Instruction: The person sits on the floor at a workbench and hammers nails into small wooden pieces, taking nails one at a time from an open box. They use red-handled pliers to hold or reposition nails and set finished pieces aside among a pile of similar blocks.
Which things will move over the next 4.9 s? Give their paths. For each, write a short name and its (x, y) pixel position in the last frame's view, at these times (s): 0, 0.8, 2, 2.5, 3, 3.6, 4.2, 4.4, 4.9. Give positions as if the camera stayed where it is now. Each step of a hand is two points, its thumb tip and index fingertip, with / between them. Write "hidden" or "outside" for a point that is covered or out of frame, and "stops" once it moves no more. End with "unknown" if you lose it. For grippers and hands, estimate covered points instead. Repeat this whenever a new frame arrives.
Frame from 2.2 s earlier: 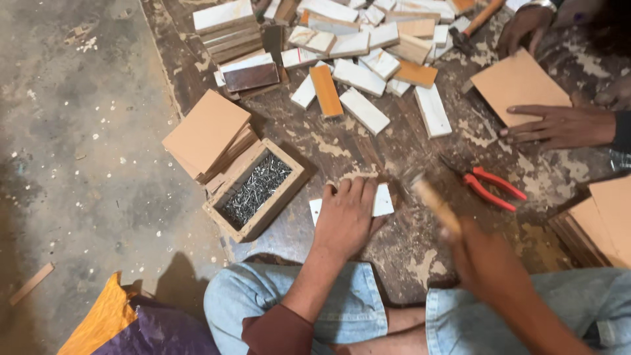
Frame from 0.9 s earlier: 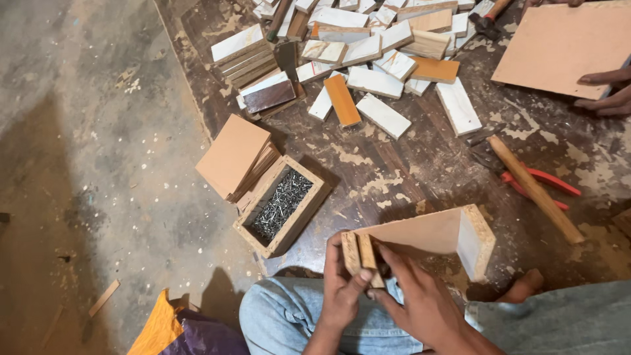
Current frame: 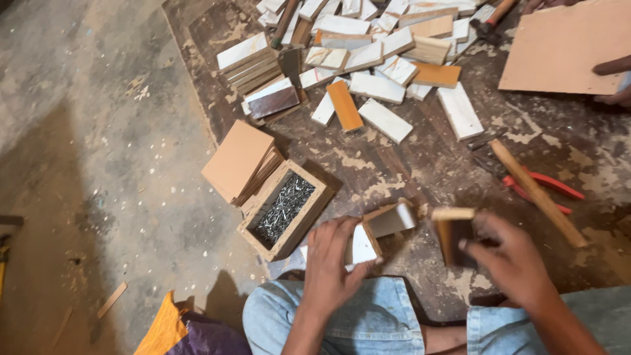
wooden-handled hammer: (530, 187) (530, 187) (530, 187) (513, 166) (510, 218) (484, 250) (445, 240) (446, 234) (439, 237)
partly built wooden box with white sides: (360, 240) (359, 225) (370, 218) (362, 219) (362, 219) (360, 223) (361, 220) stops
left hand: (378, 262)/(354, 221) (398, 232)/(386, 187) (389, 235)/(365, 193) (288, 209)/(282, 208) (317, 205)/(319, 191) (391, 211)/(394, 202) (392, 212)/(388, 184) (393, 211)/(384, 182) (394, 214)/(381, 182)
right hand: (458, 254)/(456, 234) (391, 228)/(397, 202) (411, 234)/(424, 184) (521, 175)/(549, 157) (523, 235)/(497, 236) (490, 297)/(470, 291) (486, 303)/(481, 254) (482, 300)/(479, 250) (479, 300)/(470, 254)

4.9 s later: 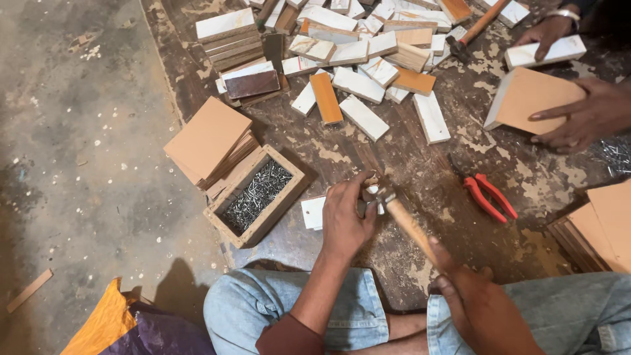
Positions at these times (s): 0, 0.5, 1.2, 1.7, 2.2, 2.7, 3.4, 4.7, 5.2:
wooden-handled hammer: (412, 229) (432, 237) (416, 228) (425, 241) (422, 238) (426, 196) stops
partly built wooden box with white sides: (340, 209) (340, 209) (339, 210) (341, 212) (343, 211) (341, 212) (325, 219) (328, 217) (323, 218)
left hand: (372, 205)/(365, 172) (369, 204)/(375, 196) (370, 203)/(372, 196) (371, 203)/(373, 197) (370, 204)/(374, 198) (371, 211)/(374, 183) (372, 226)/(365, 184) (381, 223)/(367, 183) (378, 225)/(364, 185)
right hand: (442, 288)/(437, 246) (457, 291)/(455, 250) (446, 291)/(443, 243) (448, 294)/(448, 248) (447, 295)/(446, 256) (437, 233)/(441, 198) (361, 210)/(363, 191) (370, 216)/(376, 184) (371, 219)/(371, 190)

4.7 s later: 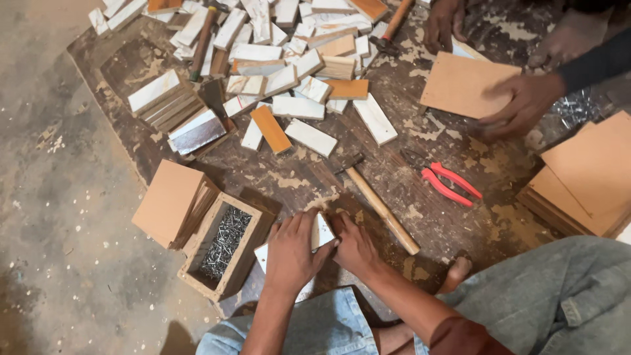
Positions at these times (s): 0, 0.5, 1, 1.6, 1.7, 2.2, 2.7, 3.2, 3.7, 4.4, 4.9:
wooden-handled hammer: (377, 204) (377, 204) (363, 196) (376, 199) (394, 206) (408, 247) (395, 249) (430, 262) (410, 230) (418, 222) (440, 259)
right hand: (332, 235)/(330, 202) (336, 237)/(329, 208) (367, 210)/(385, 191) (375, 220)/(374, 221) (392, 234)/(386, 242) (428, 282)/(425, 266) (425, 267)/(423, 263) (430, 273)/(415, 259) (441, 256)/(448, 249) (447, 241)/(453, 235) (441, 252)/(437, 232)

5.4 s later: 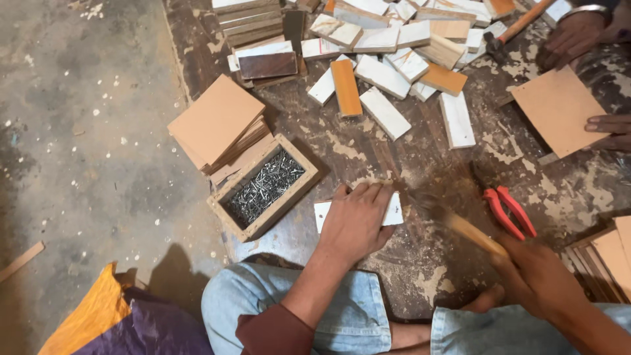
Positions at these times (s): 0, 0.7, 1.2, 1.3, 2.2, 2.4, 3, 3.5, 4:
wooden-handled hammer: (473, 234) (477, 229) (452, 239) (464, 226) (474, 258) (486, 234) (459, 222) (449, 200) (458, 212)
partly built wooden box with white sides: (358, 212) (358, 212) (358, 212) (359, 212) (360, 212) (360, 212) (361, 211) (401, 211) (425, 291)
left hand: (390, 230)/(386, 187) (393, 225)/(388, 188) (392, 227)/(385, 187) (391, 228)/(384, 188) (394, 228)/(388, 188) (394, 228)/(386, 191) (394, 229)/(389, 188) (381, 231)/(367, 183) (379, 326)/(361, 253)
right hand: (498, 259)/(495, 245) (494, 261)/(487, 246) (488, 265)/(480, 263) (492, 263)/(486, 262) (477, 276)/(479, 277) (502, 277)/(485, 264) (487, 260)/(486, 271) (458, 244)/(477, 204) (453, 317)/(449, 273)

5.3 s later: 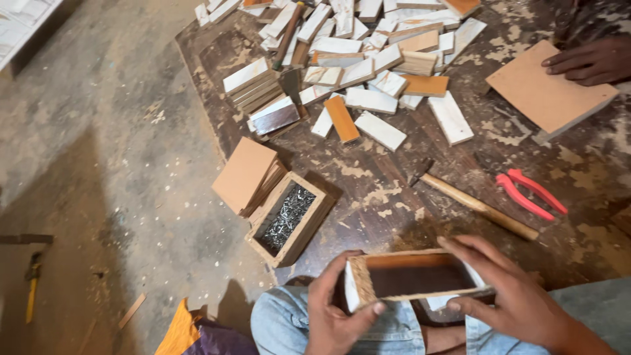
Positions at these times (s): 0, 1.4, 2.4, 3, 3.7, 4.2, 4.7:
wooden-handled hammer: (473, 203) (473, 203) hidden (467, 177) (476, 241) (428, 258) (425, 263)
partly built wooden box with white sides: (416, 278) (400, 221) (394, 220) (394, 220) (393, 223) (400, 217) (403, 215)
left hand: (381, 304)/(359, 253) (391, 236)/(363, 206) (283, 225)/(285, 226) (343, 246)/(339, 225) (360, 234)/(363, 224) (365, 236)/(350, 213) (366, 235)/(356, 216)
right hand: (462, 303)/(455, 243) (382, 247)/(363, 212) (401, 235)/(392, 190) (487, 199)/(510, 199) (513, 307)/(507, 288) (471, 320)/(462, 277) (458, 314)/(450, 270)

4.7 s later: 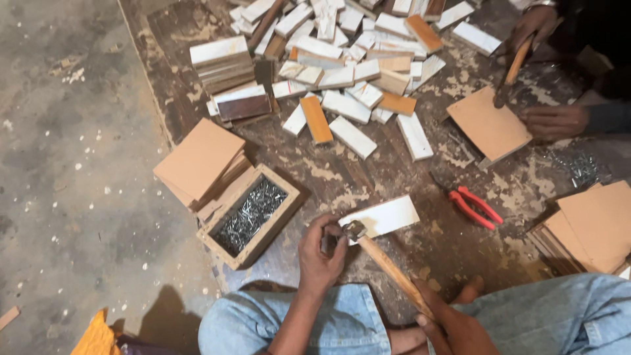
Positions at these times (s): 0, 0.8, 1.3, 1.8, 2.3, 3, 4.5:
wooden-handled hammer: (390, 268) (350, 198) (345, 203) (343, 202) (368, 199) (448, 250) (427, 208)
left hand: (344, 237)/(336, 217) (366, 247)/(339, 204) (368, 248)/(338, 207) (360, 247)/(344, 209) (358, 250)/(347, 212) (359, 244)/(346, 210) (355, 246)/(340, 207)
right hand: (420, 315)/(414, 275) (367, 241)/(365, 205) (370, 246)/(365, 211) (369, 250)/(364, 216) (384, 248)/(391, 227) (440, 313)/(443, 278) (425, 233)/(444, 193)

